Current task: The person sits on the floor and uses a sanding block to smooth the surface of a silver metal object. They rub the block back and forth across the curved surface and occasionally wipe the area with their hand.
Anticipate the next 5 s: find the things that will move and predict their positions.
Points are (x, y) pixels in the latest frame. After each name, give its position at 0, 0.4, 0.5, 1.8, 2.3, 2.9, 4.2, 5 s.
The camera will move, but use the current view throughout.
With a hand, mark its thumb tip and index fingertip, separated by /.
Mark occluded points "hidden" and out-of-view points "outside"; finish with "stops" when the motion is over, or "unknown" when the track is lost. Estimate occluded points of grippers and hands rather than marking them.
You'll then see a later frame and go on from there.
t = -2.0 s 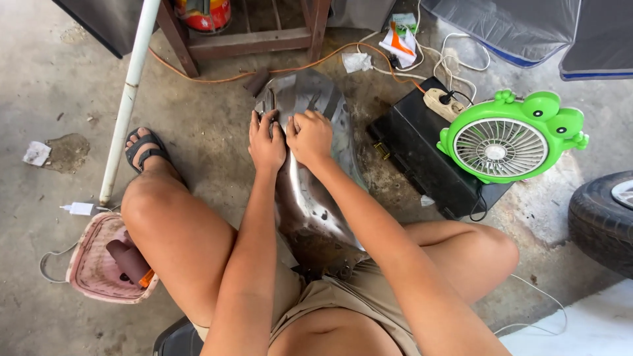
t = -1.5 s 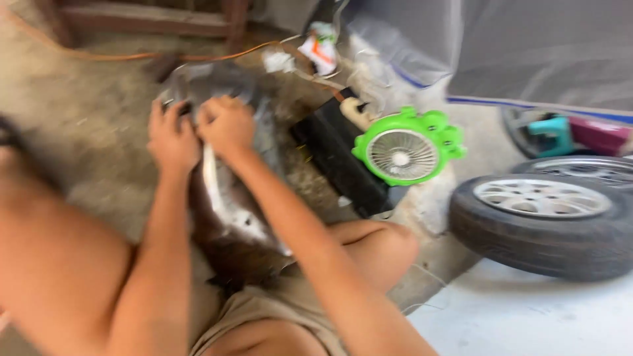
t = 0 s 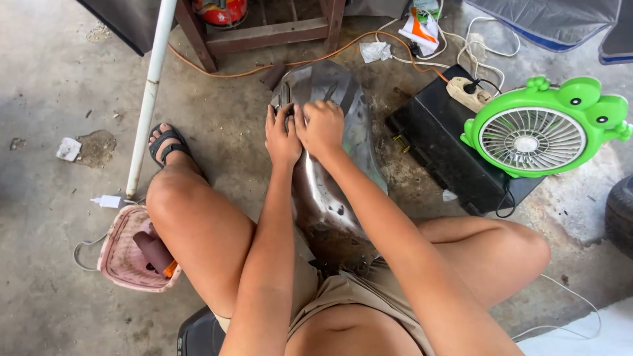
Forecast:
right hand: (297, 110)/(310, 124) (299, 97)/(311, 117) (293, 109)/(308, 126) (299, 95)/(313, 117) (291, 101)/(308, 121) (283, 114)/(305, 131) (302, 85)/(324, 105) (325, 117)/(337, 135)

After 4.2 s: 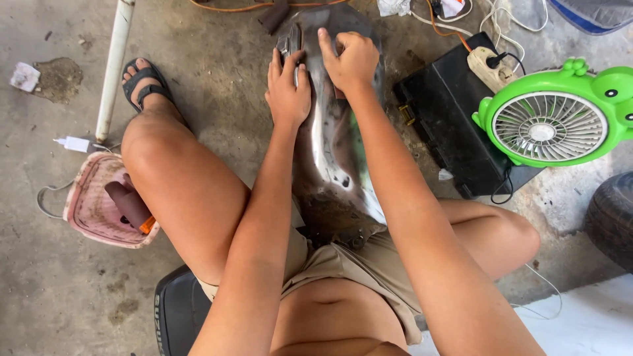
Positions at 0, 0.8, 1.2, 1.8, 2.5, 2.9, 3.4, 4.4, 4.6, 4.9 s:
reddish-brown sandpaper block: (341, 89) hidden hidden (355, 173) (318, 141) (323, 136) (324, 142) (330, 140) (316, 107) (324, 129)
left hand: (302, 69)/(302, 53) (302, 70)/(302, 55) (302, 71)/(302, 58) (300, 67)/(301, 56) (296, 68)/(299, 57) (292, 69)/(298, 57) (294, 71)/(281, 54) (285, 68)/(280, 55) (287, 70)/(279, 56) (289, 71)/(278, 55)
right hand: (322, 33)/(344, 60) (346, 75)/(355, 97) (360, 127)/(361, 140) (347, 189)/(352, 154) (301, 168)/(313, 120) (302, 159)/(312, 111) (304, 175)/(316, 120) (308, 174)/(322, 117) (296, 132)/(310, 86) (301, 160)/(315, 106)

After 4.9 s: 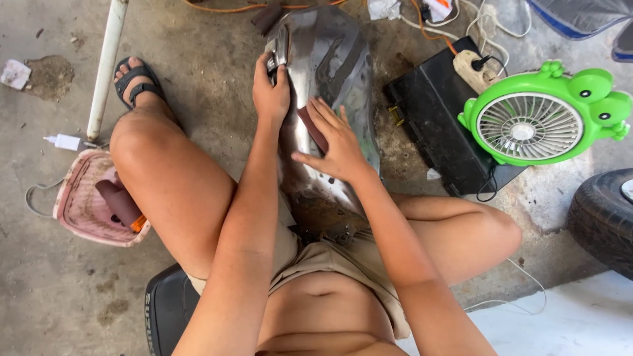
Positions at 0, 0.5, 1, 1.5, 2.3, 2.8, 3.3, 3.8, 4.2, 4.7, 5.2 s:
reddish-brown sandpaper block: (314, 127) (314, 124) (312, 125) (309, 120) (318, 133) (316, 122) (311, 113) (306, 109) (307, 112) (299, 116) (297, 115)
left hand: (280, 69)/(270, 53) (281, 69)/(270, 55) (280, 69)/(269, 57) (282, 69)/(270, 57) (283, 70)/(272, 60) (282, 70)/(271, 61) (275, 71)/(271, 63) (268, 68)/(266, 62) (271, 67)/(269, 63) (268, 66)/(267, 63) (265, 63)/(266, 60)
right hand: (290, 156)/(306, 104) (294, 149)/(307, 103) (290, 148)/(304, 103) (286, 142)/(304, 97) (316, 140)/(313, 116) (318, 127)/(309, 108) (312, 123)/(304, 107) (308, 120)/(299, 103) (310, 125)/(300, 107) (303, 131)/(292, 113) (301, 129)/(289, 113)

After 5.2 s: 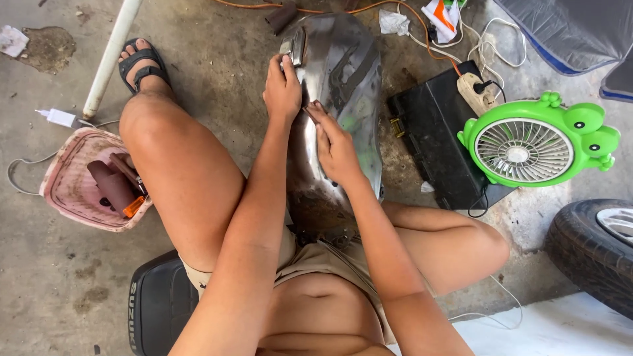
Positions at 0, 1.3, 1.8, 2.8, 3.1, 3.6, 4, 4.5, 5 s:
reddish-brown sandpaper block: (315, 113) (326, 117) (318, 118) (320, 106) (324, 101) (323, 111) (327, 102) (323, 111) (318, 115)
right hand: (318, 127)/(307, 110) (328, 130)/(322, 116) (321, 131)/(312, 119) (325, 102)/(315, 92) (326, 104)/(314, 94) (328, 111)/(314, 100) (330, 111)/(318, 98) (327, 118)/(316, 106) (326, 118)/(312, 108)

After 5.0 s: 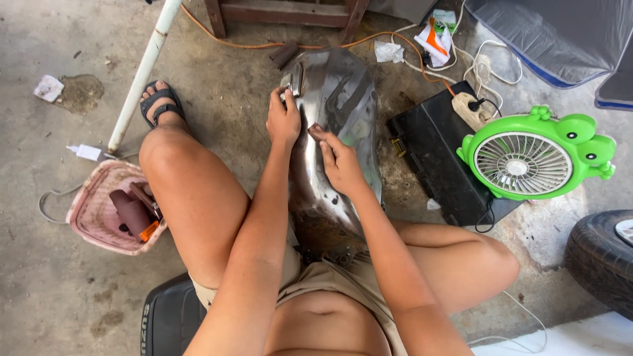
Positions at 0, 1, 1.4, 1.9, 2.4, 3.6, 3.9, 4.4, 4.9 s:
reddish-brown sandpaper block: (316, 133) (314, 132) (316, 138) (318, 137) (319, 129) (321, 87) (327, 120) stops
right hand: (325, 135)/(312, 128) (321, 133)/(307, 125) (322, 142)/(309, 133) (323, 146)/(314, 136) (326, 137)/(312, 128) (324, 95)/(317, 89) (333, 127)/(325, 121) stops

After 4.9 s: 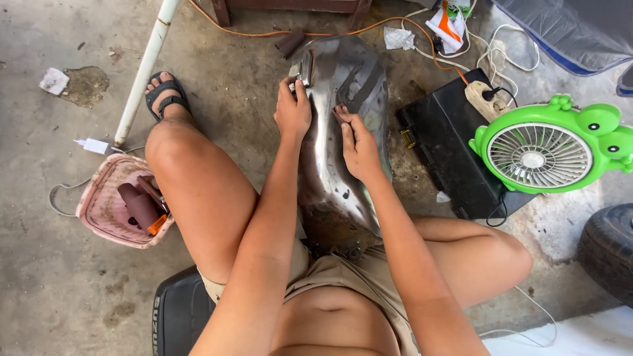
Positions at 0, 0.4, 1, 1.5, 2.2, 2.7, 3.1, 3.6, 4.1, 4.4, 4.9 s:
reddish-brown sandpaper block: (341, 115) (337, 87) (338, 126) (391, 134) (378, 137) (380, 143) (381, 147) (380, 140) (373, 147) (374, 149) (369, 140)
left hand: (297, 79)/(294, 76) (297, 78)/(295, 76) (302, 79)/(291, 78) (316, 89)/(279, 79) (317, 94)/(283, 89) (315, 100)/(285, 105) (318, 104)/(286, 108) (320, 105)/(305, 88) (330, 105)/(306, 93) stops
right hand: (344, 115)/(335, 108) (339, 96)/(329, 89) (339, 133)/(330, 125) (408, 129)/(404, 127) (393, 137)/(398, 142) (393, 139)/(390, 141) (393, 144)/(393, 144) (395, 137)/(389, 139) (384, 143)/(381, 133) (382, 133)/(375, 135) (382, 133)/(379, 131)

